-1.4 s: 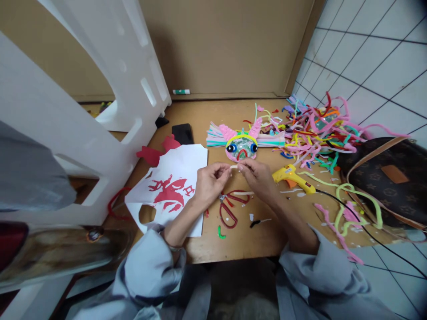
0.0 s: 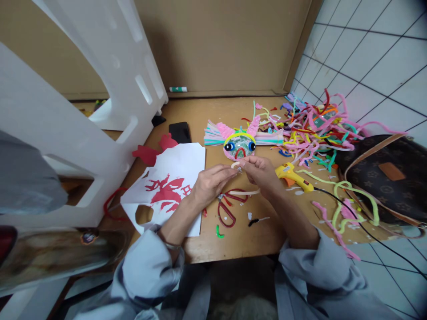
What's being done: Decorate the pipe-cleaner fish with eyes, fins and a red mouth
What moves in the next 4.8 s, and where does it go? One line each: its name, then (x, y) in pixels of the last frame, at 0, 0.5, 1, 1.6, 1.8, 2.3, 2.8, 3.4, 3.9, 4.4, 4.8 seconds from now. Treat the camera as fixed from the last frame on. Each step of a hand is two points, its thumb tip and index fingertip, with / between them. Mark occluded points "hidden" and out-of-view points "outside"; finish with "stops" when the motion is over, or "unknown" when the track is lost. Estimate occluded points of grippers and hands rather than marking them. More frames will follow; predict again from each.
cream pipe cleaner: (237, 164) (249, 194) (244, 197) (241, 193) (240, 189) (229, 165) stops
left hand: (234, 176)/(238, 177) (229, 169)/(231, 170) (226, 166)/(223, 161) (227, 165)/(225, 164) (230, 164)/(228, 167) (231, 166)/(226, 171) (232, 168)/(231, 170) (232, 166)/(227, 170) (233, 167)/(230, 171) (230, 171)/(234, 175) (229, 169)/(230, 176)
right hand: (238, 161)/(237, 167) (234, 163)/(237, 167) (229, 169)/(231, 171) (229, 170)/(232, 173) (230, 169)/(234, 171) (231, 169)/(230, 173) (234, 167)/(232, 170) (245, 167)/(236, 170) (235, 166)/(231, 169) stops

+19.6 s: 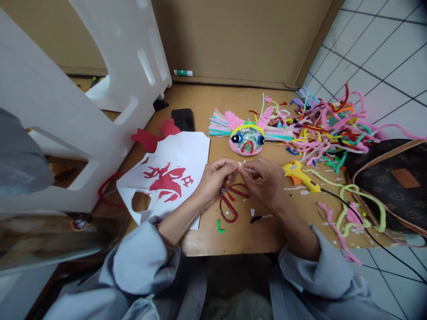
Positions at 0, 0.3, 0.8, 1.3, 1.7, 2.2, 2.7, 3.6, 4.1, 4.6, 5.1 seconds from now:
right hand: (239, 166)/(241, 173) (242, 169)/(242, 177) (244, 166)/(239, 171) (237, 170)/(235, 173) (239, 169)/(238, 175) (243, 167)/(241, 169) (243, 168)/(237, 161) (239, 171)/(234, 173) (242, 168)/(239, 167) (242, 173)/(236, 170) (239, 169)/(233, 170)

